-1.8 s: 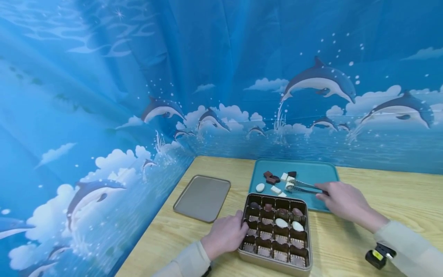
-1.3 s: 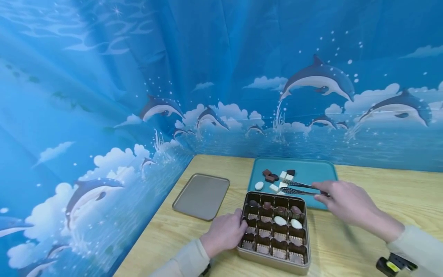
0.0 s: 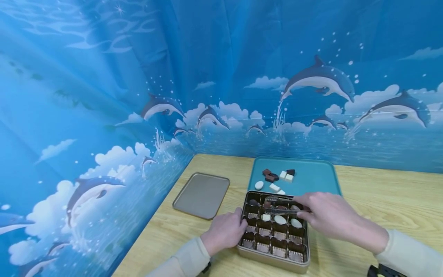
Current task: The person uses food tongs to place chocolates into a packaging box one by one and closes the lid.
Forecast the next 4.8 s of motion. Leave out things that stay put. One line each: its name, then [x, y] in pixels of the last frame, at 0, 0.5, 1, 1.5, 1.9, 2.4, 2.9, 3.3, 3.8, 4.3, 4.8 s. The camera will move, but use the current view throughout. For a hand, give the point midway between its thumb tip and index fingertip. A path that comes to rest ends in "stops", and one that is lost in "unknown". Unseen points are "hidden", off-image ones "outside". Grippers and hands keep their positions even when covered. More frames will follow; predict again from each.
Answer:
metal food tongs: [285, 206] [298, 187] [305, 179] [305, 180] [305, 180] [305, 182] [290, 193] [274, 204] [280, 197] [298, 180] [306, 177]
white square chocolate: [289, 177] [289, 177] [289, 177] [289, 177] [288, 180] [286, 180] [271, 192] [254, 204] [252, 215] stops
right hand: [295, 207] [305, 189] [312, 182] [310, 183] [310, 183] [312, 185] [300, 195] [281, 204] [287, 200] [305, 182] [313, 179]

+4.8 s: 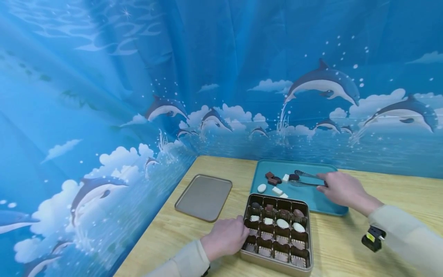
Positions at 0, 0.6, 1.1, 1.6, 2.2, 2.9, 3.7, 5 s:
metal food tongs: [309, 180] [309, 179] [310, 179] [318, 182] [327, 219] [330, 234] [305, 187] [286, 182]
dark oval chocolate: [294, 177] [296, 174] [292, 175] [296, 176] [298, 209] [297, 237] [299, 244] [299, 244]
right hand: [316, 183] [315, 182] [317, 183] [325, 186] [342, 224] [342, 239] [312, 189] [290, 185]

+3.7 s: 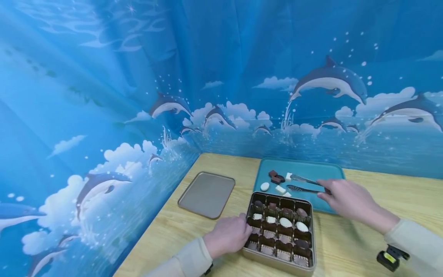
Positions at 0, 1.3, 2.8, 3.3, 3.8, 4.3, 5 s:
metal food tongs: [309, 186] [290, 181] [307, 223] [306, 223] [298, 191] [294, 179] [292, 178]
brown square chocolate: [276, 180] [275, 181] [283, 222] [285, 237] stops
right hand: [316, 189] [293, 184] [319, 227] [316, 228] [307, 194] [301, 183] [296, 181]

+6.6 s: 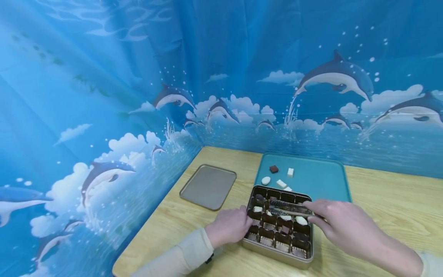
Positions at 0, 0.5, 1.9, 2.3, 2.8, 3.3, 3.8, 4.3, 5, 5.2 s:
metal food tongs: [292, 209] [286, 211] [286, 171] [285, 171] [289, 173] [286, 191] [274, 210] [273, 211] [308, 183] [310, 186]
dark oval chocolate: [273, 210] [269, 226] stops
brown square chocolate: [274, 169] [274, 169] [274, 169] [273, 171] [273, 172] [268, 190] [258, 210] [253, 220] stops
right hand: [305, 211] [300, 214] [289, 176] [289, 174] [293, 176] [294, 193] [283, 212] [283, 214] [316, 188] [316, 189]

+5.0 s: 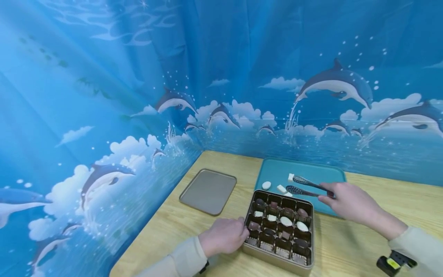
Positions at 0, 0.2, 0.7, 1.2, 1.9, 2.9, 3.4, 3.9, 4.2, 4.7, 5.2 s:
metal food tongs: [309, 189] [311, 191] [308, 193] [309, 189] [303, 191] [321, 201] [331, 240] [331, 254] [328, 235] [308, 195] [297, 185]
white rectangular chocolate: [288, 195] [288, 195] [288, 195] [288, 195] [288, 188] [299, 195] [303, 232] [302, 256] stops
right hand: [317, 193] [317, 194] [313, 197] [314, 193] [309, 195] [332, 205] [343, 245] [342, 260] [339, 239] [317, 198] [303, 188]

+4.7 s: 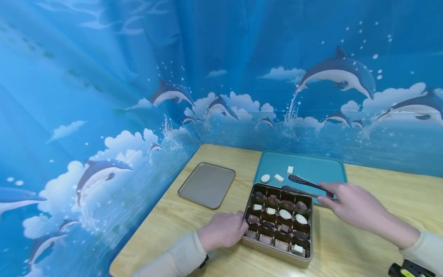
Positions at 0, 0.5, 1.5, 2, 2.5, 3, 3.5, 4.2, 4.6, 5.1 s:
metal food tongs: [308, 189] [296, 179] [297, 180] [304, 182] [308, 208] [310, 231] [307, 230] [311, 178] [310, 177] [306, 174]
white rectangular chocolate: [279, 178] [279, 178] [278, 178] [281, 179] [281, 206] [280, 229] [281, 243] stops
right hand: [316, 191] [303, 182] [303, 182] [313, 184] [319, 212] [321, 234] [318, 233] [319, 183] [317, 179] [312, 177]

